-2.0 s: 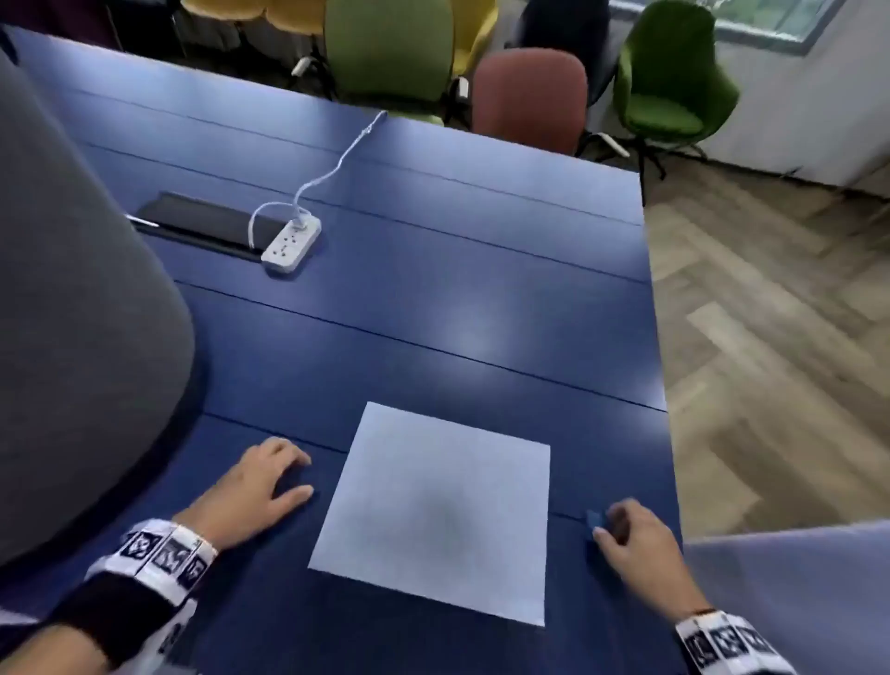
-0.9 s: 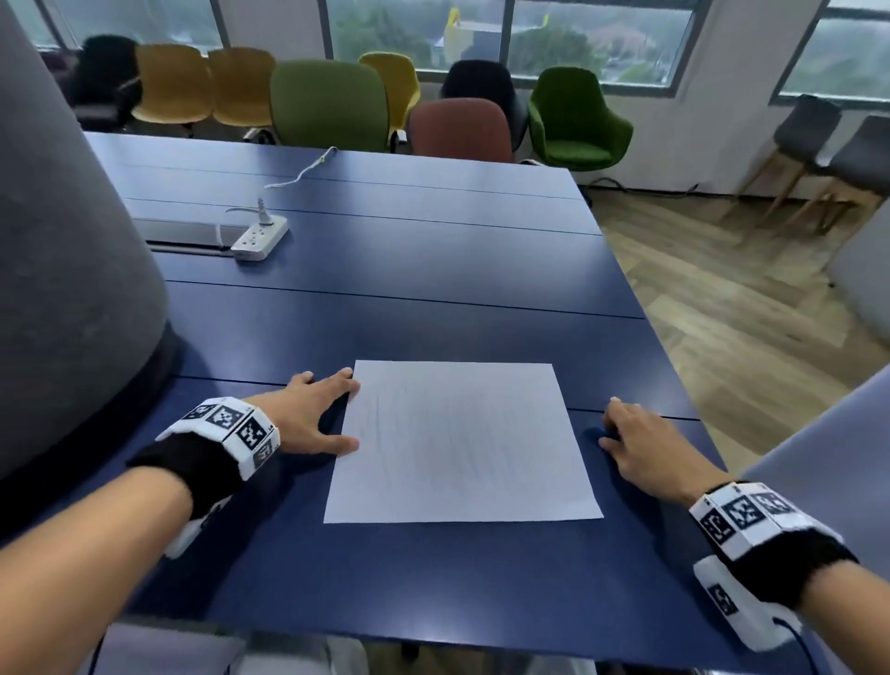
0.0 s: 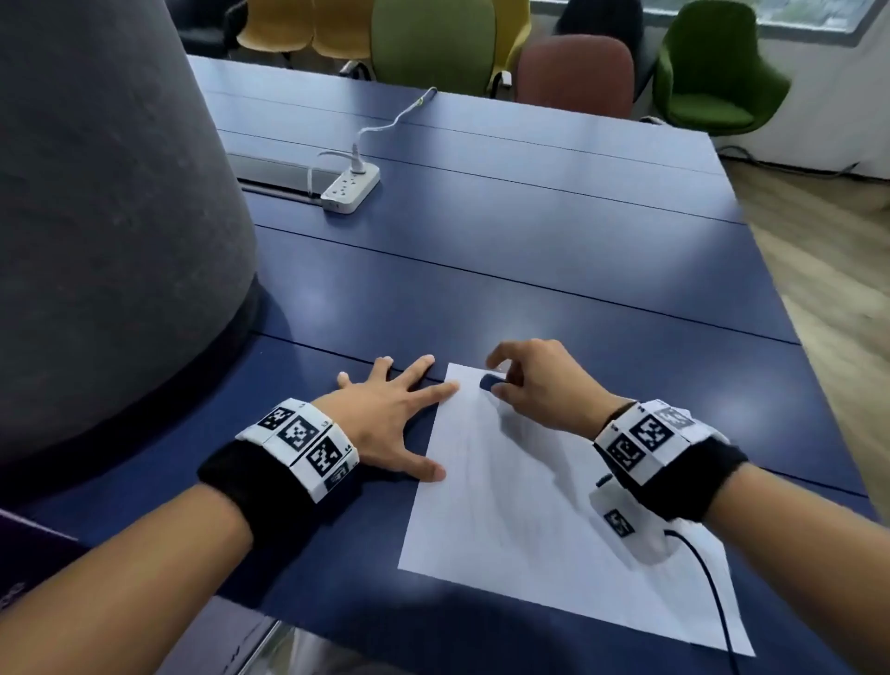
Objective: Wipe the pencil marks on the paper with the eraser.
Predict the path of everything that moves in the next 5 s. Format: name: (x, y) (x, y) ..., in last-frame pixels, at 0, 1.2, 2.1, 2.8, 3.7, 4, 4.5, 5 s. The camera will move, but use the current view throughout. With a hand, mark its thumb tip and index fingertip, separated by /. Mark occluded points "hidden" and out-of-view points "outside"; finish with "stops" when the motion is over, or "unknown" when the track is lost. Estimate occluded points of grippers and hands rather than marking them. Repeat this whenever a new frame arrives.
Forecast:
small blue eraser: (491, 383) (491, 389) (469, 422) (466, 434) (477, 396) (478, 398) (469, 427) (474, 400)
left hand: (443, 479)/(456, 384) (443, 488)/(464, 378) (442, 494)/(467, 377) (442, 501)/(462, 386) (429, 531)/(458, 391) stops
right hand: (490, 381)/(488, 370) (503, 390)/(493, 385) (481, 420)/(469, 414) (479, 433)/(465, 427) (487, 396)/(479, 391) (488, 396)/(478, 392) (481, 427)/(467, 422) (486, 405)/(473, 400)

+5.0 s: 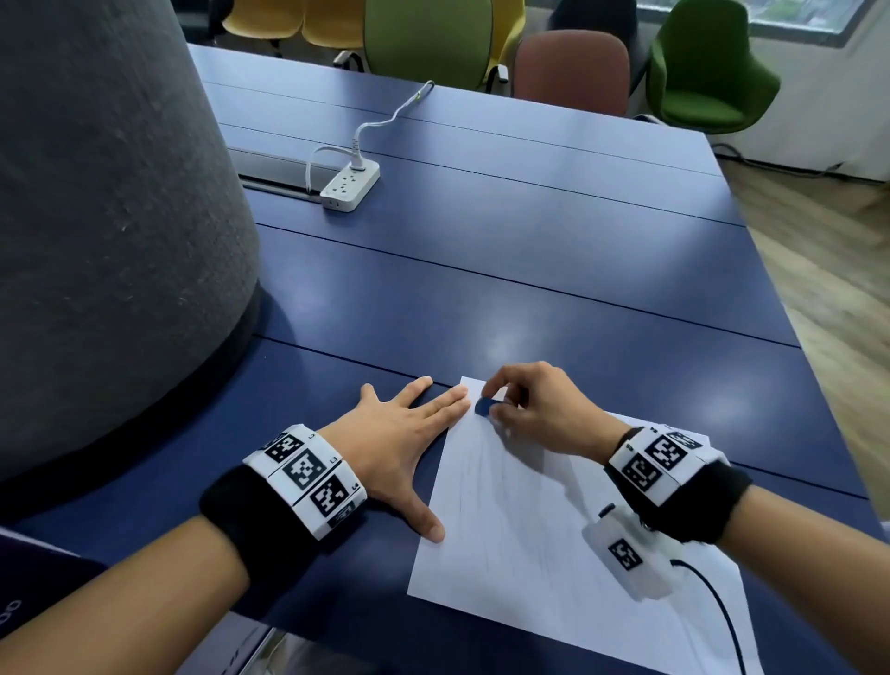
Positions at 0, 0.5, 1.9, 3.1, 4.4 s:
small blue eraser: (485, 406) (478, 431) (471, 466) (464, 488) (473, 433)
right hand: (498, 411)/(485, 407) (495, 430)/(481, 426) (480, 463)/(469, 452) (473, 492)/(466, 489) (482, 431)/(478, 427)

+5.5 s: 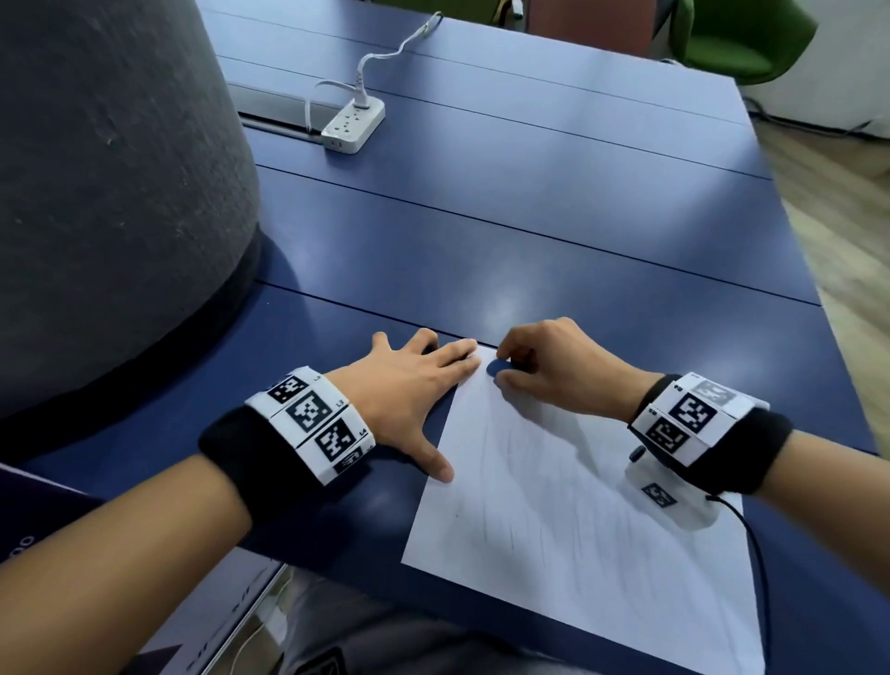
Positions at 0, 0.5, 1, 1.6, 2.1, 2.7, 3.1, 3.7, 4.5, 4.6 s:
small blue eraser: (499, 367) (492, 396) (502, 381) (498, 367) (495, 408) (496, 402) (494, 418) (495, 427) (486, 419) (478, 436)
right hand: (496, 372)/(501, 363) (493, 403)/(499, 399) (507, 389)/(513, 388) (501, 371)/(509, 370) (502, 416)/(506, 413) (504, 411)/(509, 411) (499, 426)/(505, 425) (501, 437)/(502, 437) (492, 430)/(489, 431) (485, 447)/(482, 447)

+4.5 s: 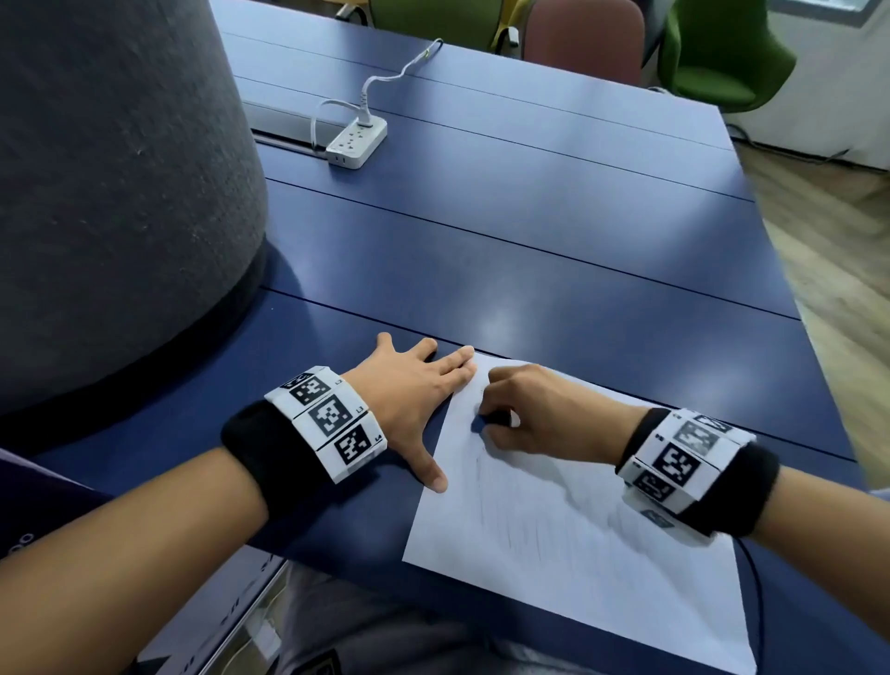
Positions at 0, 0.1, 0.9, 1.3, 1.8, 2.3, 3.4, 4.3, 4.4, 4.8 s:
small blue eraser: (483, 422) (475, 439) (470, 459) (469, 483) (487, 452) (487, 447) (495, 439) (495, 467) (490, 506) (492, 503)
left hand: (442, 492)/(474, 361) (441, 491)/(473, 364) (444, 491)/(474, 361) (440, 495)/(473, 362) (443, 494)/(474, 359) (436, 524)/(471, 383) stops
right hand: (489, 432)/(486, 434) (482, 449)/(479, 450) (480, 467)/(472, 470) (477, 491)/(467, 496) (491, 463)/(479, 463) (491, 459)/(484, 459) (502, 446)/(498, 448) (501, 476)/(496, 478) (499, 517)/(490, 520) (499, 511)/(485, 512)

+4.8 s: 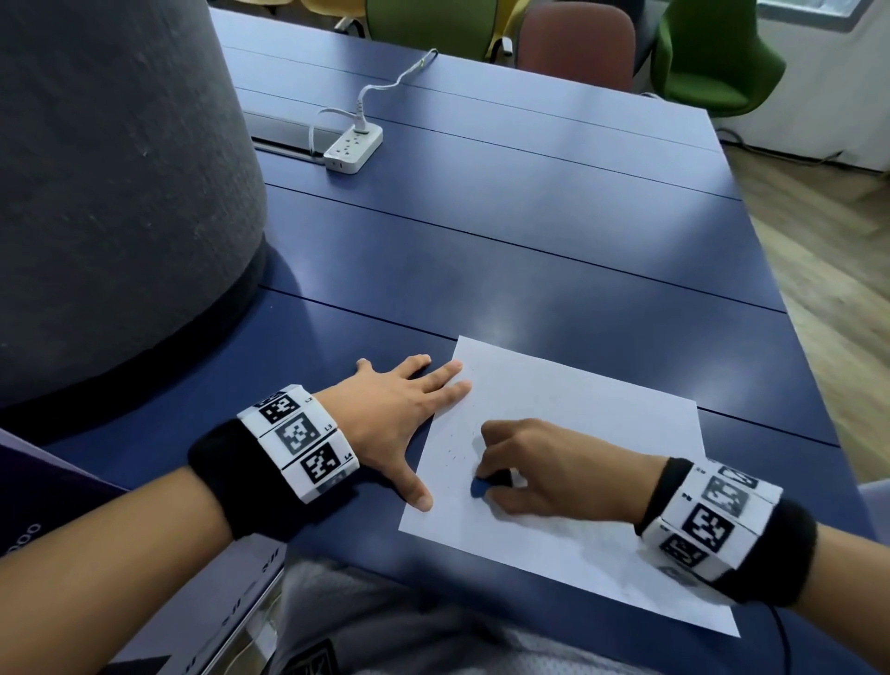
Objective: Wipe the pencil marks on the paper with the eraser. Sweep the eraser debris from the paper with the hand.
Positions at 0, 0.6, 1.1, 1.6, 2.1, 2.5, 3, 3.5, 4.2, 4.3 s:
small blue eraser: (483, 486) (482, 489) (473, 481) (474, 415) (503, 424) (563, 455) stops
left hand: (427, 509)/(465, 379) (427, 509)/(465, 379) (428, 509)/(460, 373) (428, 511)/(461, 372) (431, 513)/(462, 373) (419, 504)/(433, 363) (466, 550)/(448, 467) (456, 543)/(425, 456) (480, 462)/(453, 362) (502, 474)/(485, 379)
right hand: (489, 493)/(476, 495) (488, 497)/(484, 499) (479, 486)/(480, 489) (480, 421)/(491, 428) (508, 425)/(500, 427) (568, 456)/(549, 434) (572, 459)/(550, 419) (570, 456)/(550, 410) stops

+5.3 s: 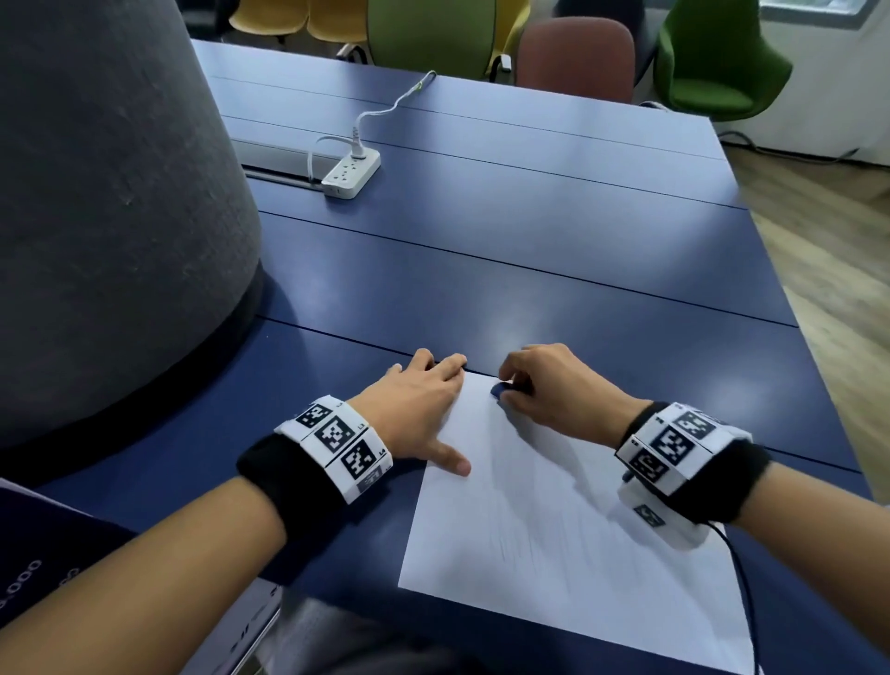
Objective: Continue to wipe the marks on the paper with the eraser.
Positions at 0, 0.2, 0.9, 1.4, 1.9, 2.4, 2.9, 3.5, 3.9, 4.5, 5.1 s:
small blue eraser: (502, 390) (495, 387) (487, 408) (487, 408) (499, 419) (503, 396) (497, 432) (495, 444) (493, 465) (489, 480) (496, 479)
left hand: (469, 476)/(456, 382) (468, 476)/(459, 393) (460, 500)/(471, 376) (455, 511)/(468, 374) stops
right hand: (501, 392)/(507, 387) (498, 394)/(491, 392) (492, 411)/(478, 413) (493, 415)/(482, 416) (502, 423)/(491, 424) (509, 404)/(498, 403) (500, 437)/(490, 435) (498, 447)/(485, 438) (498, 470)/(483, 460) (498, 490)/(483, 478) (504, 487)/(490, 476)

